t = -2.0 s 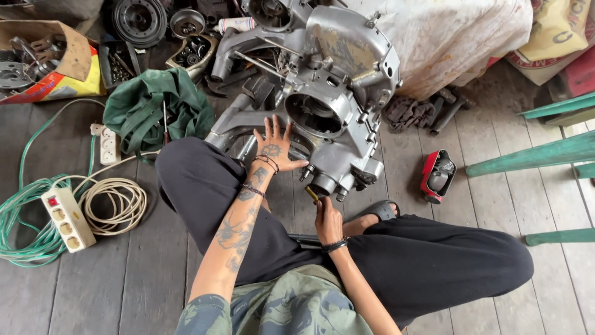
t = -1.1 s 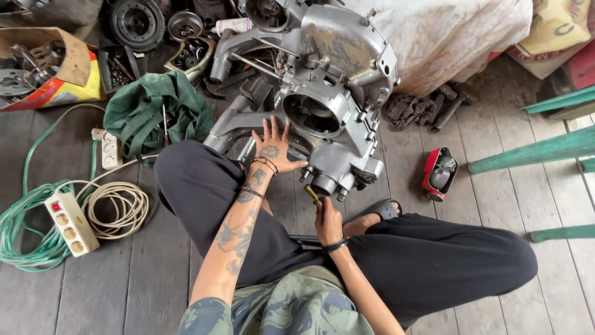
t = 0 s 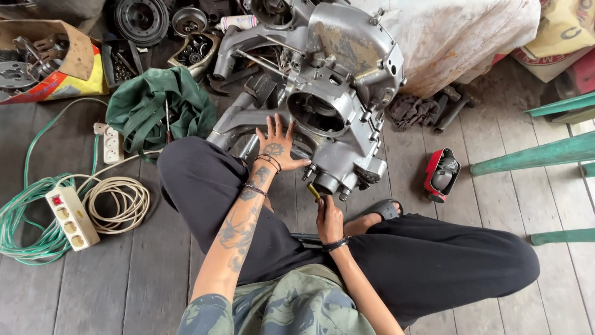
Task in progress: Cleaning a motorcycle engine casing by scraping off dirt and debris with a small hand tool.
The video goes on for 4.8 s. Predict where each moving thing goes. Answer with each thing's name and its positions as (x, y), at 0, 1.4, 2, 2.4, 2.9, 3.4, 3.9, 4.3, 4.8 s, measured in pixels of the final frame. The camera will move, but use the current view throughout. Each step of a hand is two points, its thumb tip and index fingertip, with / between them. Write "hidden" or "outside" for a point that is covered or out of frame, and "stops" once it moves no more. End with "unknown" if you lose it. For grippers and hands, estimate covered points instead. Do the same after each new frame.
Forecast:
yellow-handled wire brush: (323, 204) (337, 205) (321, 201) (319, 207) (323, 206) (327, 210) (364, 213) (347, 193) (356, 197)
right hand: (321, 200)/(319, 202) (344, 206)/(331, 206) (322, 198)/(312, 203) (318, 203)/(309, 209) (318, 204)/(312, 210) (325, 205)/(318, 212) (356, 212)/(356, 214) (344, 191)/(343, 187) (351, 192)/(351, 195)

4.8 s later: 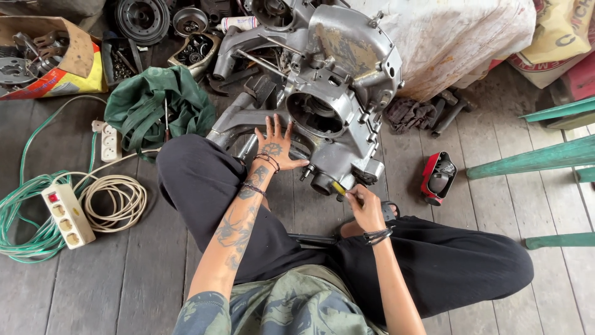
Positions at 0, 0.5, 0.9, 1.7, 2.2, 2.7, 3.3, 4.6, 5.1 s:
yellow-handled wire brush: (354, 199) (349, 195) (344, 169) (331, 166) (352, 185) (353, 194) (355, 181) (359, 180) (357, 173)
left hand: (309, 166)/(289, 122) (308, 164)/(288, 122) (308, 163)/(287, 121) (306, 165)/(284, 123) (305, 164)/(284, 121) (299, 159)/(283, 116) (300, 154)/(287, 113) stops
right hand: (349, 194)/(349, 197) (338, 182)/(341, 185) (329, 169)/(331, 167) (313, 172)/(319, 167) (332, 184)/(338, 183) (340, 184)/(343, 184) (343, 170)/(346, 170) (350, 171)/(351, 168) (348, 157)/(348, 154)

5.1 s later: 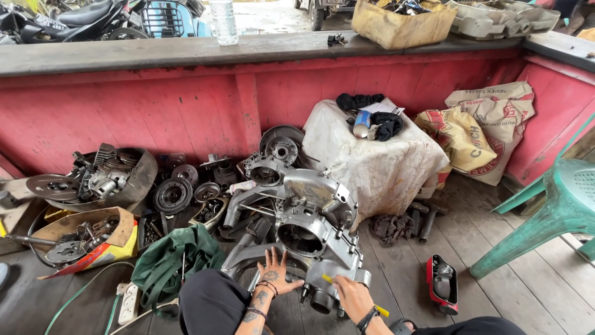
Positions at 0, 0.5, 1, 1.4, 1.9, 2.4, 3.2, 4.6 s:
yellow-handled wire brush: (353, 294) (355, 280) (333, 278) (346, 276) (355, 282) (357, 290) (365, 279) (355, 285)
right hand: (341, 279)/(341, 277) (335, 276)/(334, 274) (332, 272)/(320, 269) (336, 276)/(329, 274) (344, 278)/(338, 274) (343, 287)/(338, 285) (349, 278)/(343, 275) (342, 283)/(336, 280)

